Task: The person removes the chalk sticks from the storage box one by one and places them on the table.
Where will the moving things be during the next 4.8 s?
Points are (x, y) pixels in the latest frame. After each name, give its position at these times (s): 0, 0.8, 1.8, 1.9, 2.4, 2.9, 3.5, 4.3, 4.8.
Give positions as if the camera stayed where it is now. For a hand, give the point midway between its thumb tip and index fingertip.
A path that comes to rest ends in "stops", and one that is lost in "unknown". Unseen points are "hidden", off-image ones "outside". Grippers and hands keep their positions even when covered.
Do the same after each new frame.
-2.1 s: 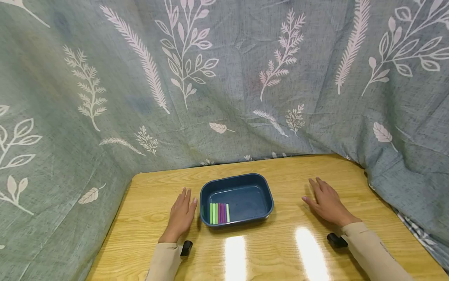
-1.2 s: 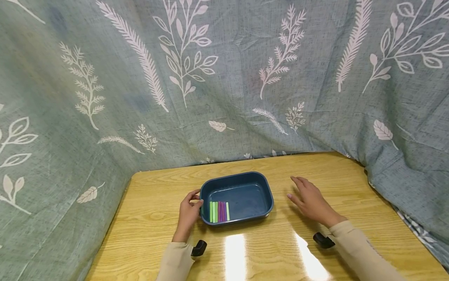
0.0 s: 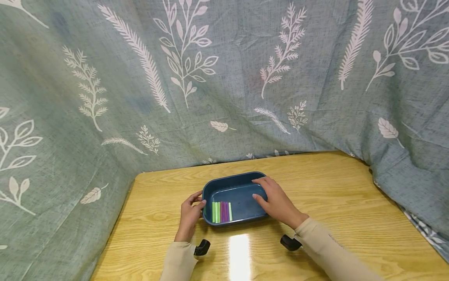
pale green chalk stick: (230, 212) (230, 212) (230, 212) (230, 212) (230, 212) (230, 212) (229, 211) (234, 206) (248, 198)
right hand: (247, 190) (229, 196) (228, 199) (227, 200) (224, 205) (224, 208) (223, 207) (227, 199) (242, 189)

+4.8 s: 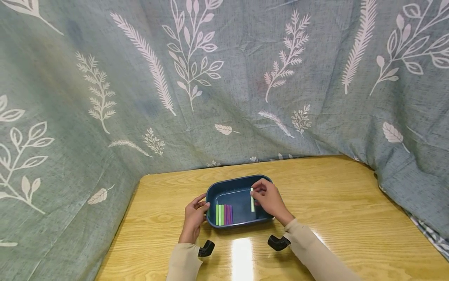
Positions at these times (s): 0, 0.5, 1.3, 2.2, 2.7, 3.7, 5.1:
pale green chalk stick: (253, 200) (279, 196) (305, 205) stops
right hand: (246, 191) (274, 187) (298, 197) (299, 198) (289, 187) (263, 186) (231, 199)

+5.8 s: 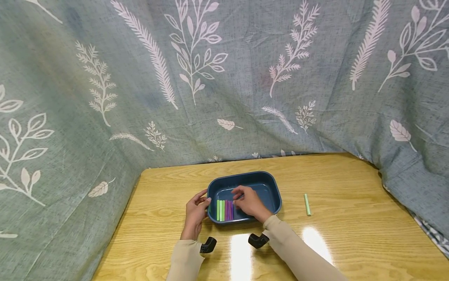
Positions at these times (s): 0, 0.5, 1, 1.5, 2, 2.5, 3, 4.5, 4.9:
violet chalk stick: (232, 210) (232, 210) (232, 210) (232, 210) (233, 210) (233, 209) (237, 204) (295, 191) (310, 199)
right hand: (227, 200) (227, 203) (227, 205) (227, 206) (227, 208) (228, 205) (230, 197) (292, 182) (305, 190)

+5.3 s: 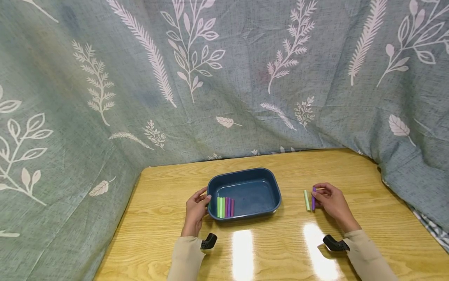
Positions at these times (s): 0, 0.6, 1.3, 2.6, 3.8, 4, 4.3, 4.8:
right hand: (309, 191) (309, 193) (307, 190) (268, 182) (234, 190) (230, 192) (228, 192) (229, 197)

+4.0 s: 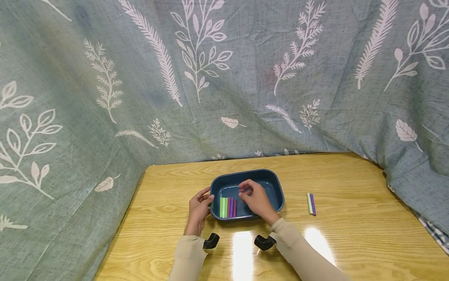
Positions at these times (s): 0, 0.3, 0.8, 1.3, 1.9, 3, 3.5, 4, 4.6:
magenta chalk stick: (235, 208) (235, 208) (235, 208) (235, 208) (235, 208) (236, 208) (237, 206) (242, 197) (257, 192)
right hand: (234, 192) (231, 193) (232, 197) (234, 201) (231, 204) (232, 203) (233, 199) (238, 191) (252, 183)

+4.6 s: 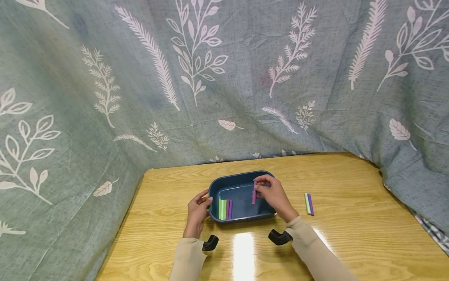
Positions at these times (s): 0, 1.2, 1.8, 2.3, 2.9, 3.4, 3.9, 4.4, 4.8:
magenta chalk stick: (255, 193) (298, 192) (317, 196) (319, 203) (316, 204) stops
right hand: (250, 184) (294, 182) (313, 188) (313, 194) (311, 195) (309, 194) (294, 185) (274, 182) (258, 185)

